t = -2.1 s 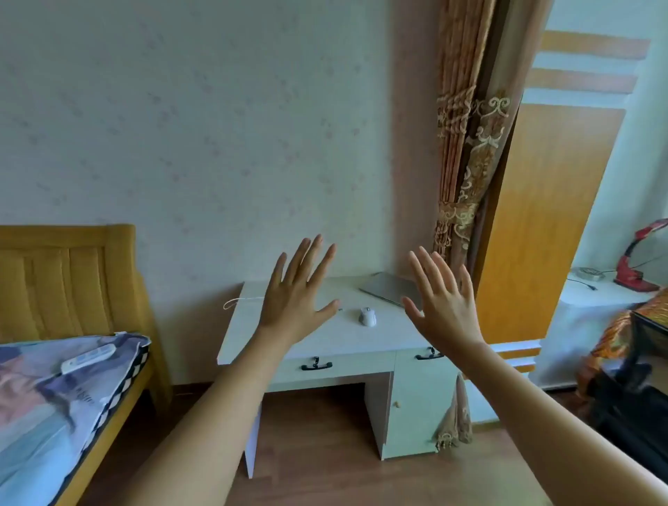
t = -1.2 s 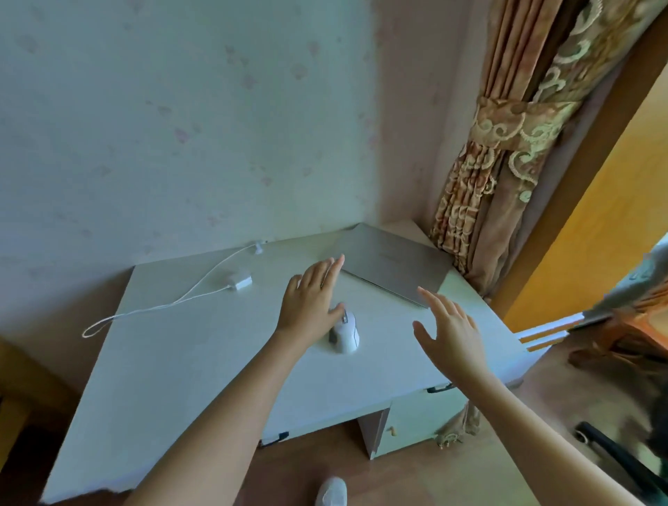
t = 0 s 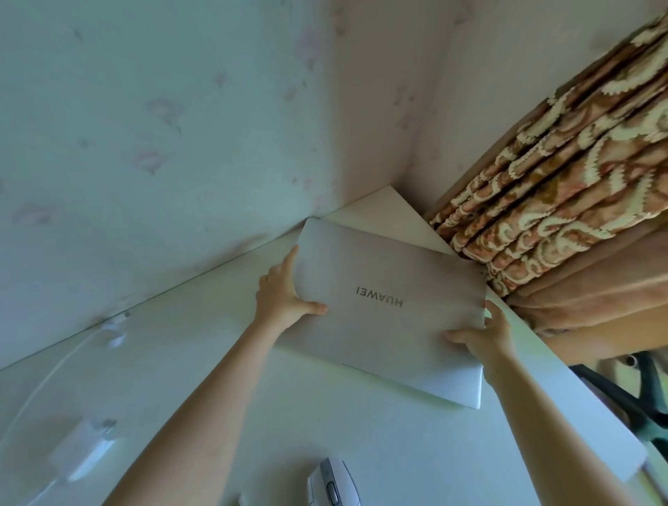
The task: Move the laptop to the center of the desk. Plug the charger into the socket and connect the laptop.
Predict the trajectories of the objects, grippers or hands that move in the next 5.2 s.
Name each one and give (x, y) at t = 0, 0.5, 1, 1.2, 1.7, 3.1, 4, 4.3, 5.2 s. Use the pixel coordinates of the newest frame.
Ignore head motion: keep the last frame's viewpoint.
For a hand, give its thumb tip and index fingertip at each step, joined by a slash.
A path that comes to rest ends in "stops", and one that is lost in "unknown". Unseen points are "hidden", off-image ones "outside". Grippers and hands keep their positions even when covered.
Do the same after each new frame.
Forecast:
silver Huawei laptop: (382, 307) (356, 323) (256, 407) (194, 504) outside outside stops
white charger with cable: (81, 450) (81, 450) (81, 450) (81, 450) (81, 450) (81, 450) (89, 439) (69, 448) outside
left hand: (329, 308)/(291, 246) (290, 330)/(254, 284) outside/(55, 451) outside outside outside (95, 452)/(76, 413) (84, 457)/(61, 423) outside
right hand: (443, 336)/(479, 304) (432, 341)/(455, 303) (345, 425)/(361, 363) outside/(296, 453) outside outside (103, 467)/(97, 422) (83, 465)/(89, 416) outside

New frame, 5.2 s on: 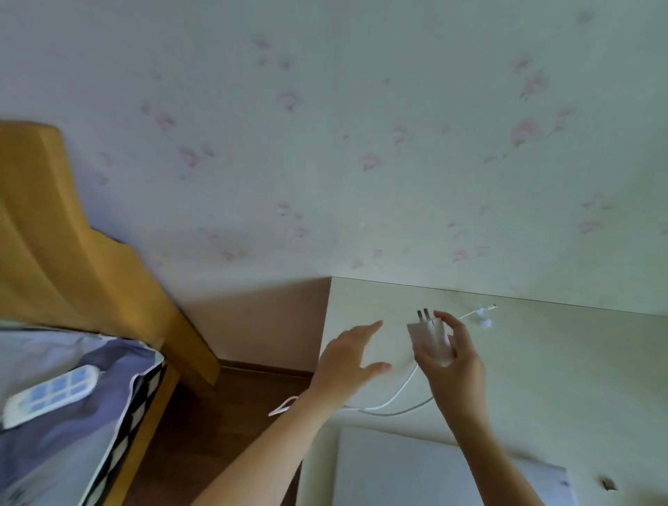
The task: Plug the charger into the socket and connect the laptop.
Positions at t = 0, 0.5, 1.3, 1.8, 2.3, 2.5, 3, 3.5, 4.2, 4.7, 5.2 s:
white charger with cable: (430, 339) outside (7, 404) (31, 394) (52, 392) (64, 392) (57, 391) (25, 396) (15, 398) (58, 404) (76, 412)
left hand: (393, 364)/(382, 316) (137, 419)/(121, 364) (47, 436)/(53, 396) (73, 424)/(71, 388) (73, 422)/(71, 387) (73, 426)/(71, 390) (87, 411)/(89, 376) (134, 391)/(148, 363) (243, 390)/(251, 368) (336, 423)/(338, 413) (338, 416)/(345, 399)
right hand: (417, 345)/(432, 314) (127, 399)/(127, 358) (65, 398)/(71, 382) (72, 389)/(84, 379) (79, 395)/(87, 382) (80, 413)/(89, 383) (103, 408)/(86, 367) (133, 383)/(136, 360) (253, 381)/(257, 378) (348, 427)/(352, 400) (347, 422)/(348, 415)

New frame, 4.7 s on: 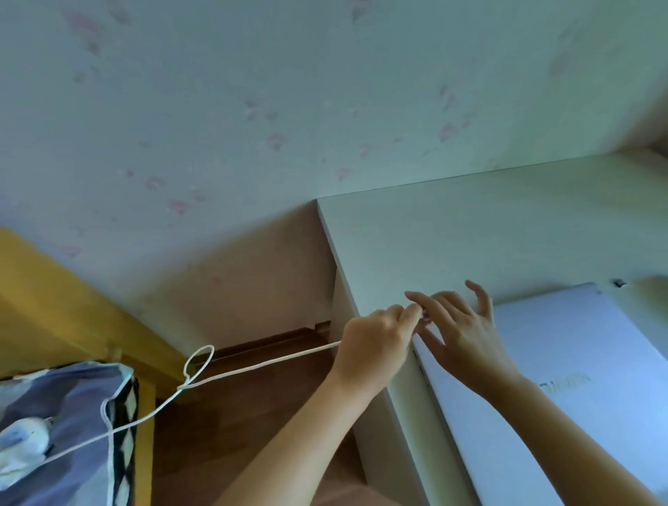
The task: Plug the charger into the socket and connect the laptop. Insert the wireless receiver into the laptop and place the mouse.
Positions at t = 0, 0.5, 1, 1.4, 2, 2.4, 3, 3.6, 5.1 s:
white charger with cable: (19, 459) (65, 451) (61, 454) (70, 450) (219, 386) (221, 393) (219, 398) (218, 397) (376, 361)
left hand: (413, 320)/(409, 311) (412, 312)/(408, 296) (398, 304)/(393, 311) (406, 326)/(401, 324) (404, 346)/(402, 344) (404, 349)/(404, 348) (402, 349)/(403, 348) (405, 347)/(405, 349) (569, 367)/(547, 337)
right hand: (420, 322)/(416, 294) (422, 315)/(422, 307) (415, 315)/(427, 295) (421, 311)/(416, 305) (402, 315)/(424, 326) (399, 317)/(425, 324) (400, 318)/(433, 321) (408, 321)/(414, 324) (591, 351)/(584, 322)

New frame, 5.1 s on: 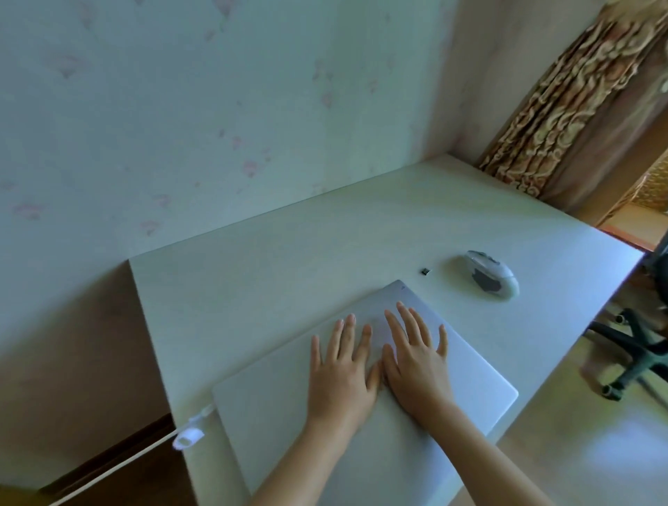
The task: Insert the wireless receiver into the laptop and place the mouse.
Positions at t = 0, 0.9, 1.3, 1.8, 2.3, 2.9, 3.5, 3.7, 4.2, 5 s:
small USB wireless receiver: (425, 271) (430, 277) (433, 279) (430, 293) (429, 294) (427, 294) hidden hidden hidden hidden
white wireless mouse: (492, 274) (492, 274) (492, 274) (492, 274) (492, 274) (492, 274) (492, 274) (492, 274) (476, 270) (500, 275)
left hand: (378, 367)/(365, 342) (440, 293)/(416, 256) (438, 305)/(414, 257) (431, 307)/(408, 296) (417, 266)/(423, 285) (433, 304)/(410, 281) (434, 308)/(412, 287) (432, 313)/(411, 291) (443, 298)/(418, 280) (517, 277)/(483, 254)
right hand: (390, 345)/(389, 318) (427, 281)/(423, 278) (435, 283)/(431, 278) (429, 290)/(430, 288) (428, 290)/(429, 291) (433, 305)/(419, 277) (438, 315)/(433, 295) (473, 300)/(474, 271) (470, 270)/(464, 254) (501, 249)/(477, 248)

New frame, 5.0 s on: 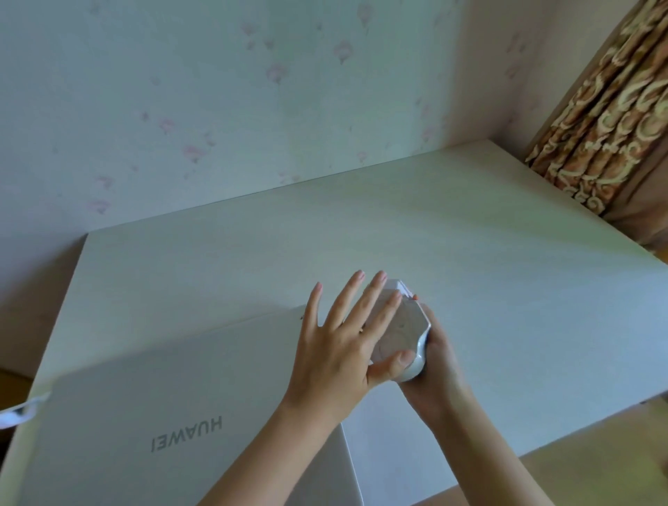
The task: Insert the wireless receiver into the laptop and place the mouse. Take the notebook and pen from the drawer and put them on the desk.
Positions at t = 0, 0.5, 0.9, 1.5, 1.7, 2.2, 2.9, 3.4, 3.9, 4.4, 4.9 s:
white wireless mouse: (400, 332) (377, 332) (368, 340) (371, 347) (371, 347) (371, 347) (371, 347) hidden hidden hidden hidden
left hand: (407, 344)/(391, 297) (355, 372)/(333, 324) (335, 371)/(317, 334) (326, 380)/(312, 337) (316, 395)/(305, 336) outside/(211, 489) unknown
right hand: (408, 297)/(378, 288) (361, 349)/(363, 321) (358, 361)/(358, 332) (358, 359)/(363, 324) (364, 379)/(368, 332) unknown

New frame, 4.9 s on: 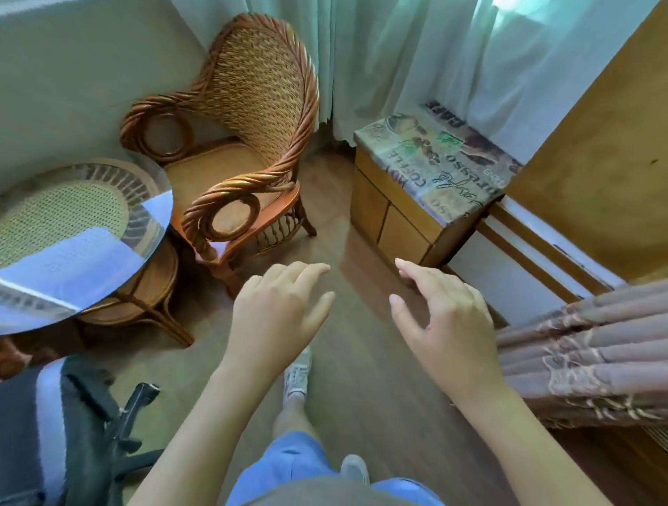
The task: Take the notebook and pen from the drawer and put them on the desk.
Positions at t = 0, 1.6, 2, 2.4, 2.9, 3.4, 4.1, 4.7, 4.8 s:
wooden cabinet drawer: (397, 195) (389, 199) (392, 201) (394, 203) (383, 183) (384, 188) (372, 212) stops
left hand: (327, 295)/(319, 272) (381, 179)/(385, 200) (384, 175)/(393, 197) (380, 181)/(392, 198) (370, 171)/(364, 160) (378, 189)/(385, 178) (357, 215)/(366, 199) (370, 216)/(379, 186) (367, 218)/(378, 189)
right hand: (398, 295)/(399, 261) (393, 179)/(403, 170) (399, 178)/(408, 171) (399, 181)/(405, 170) (394, 181)/(403, 172) (391, 187)/(403, 179) (380, 207)/(396, 198) (370, 216)/(391, 212) (369, 215)/(390, 211)

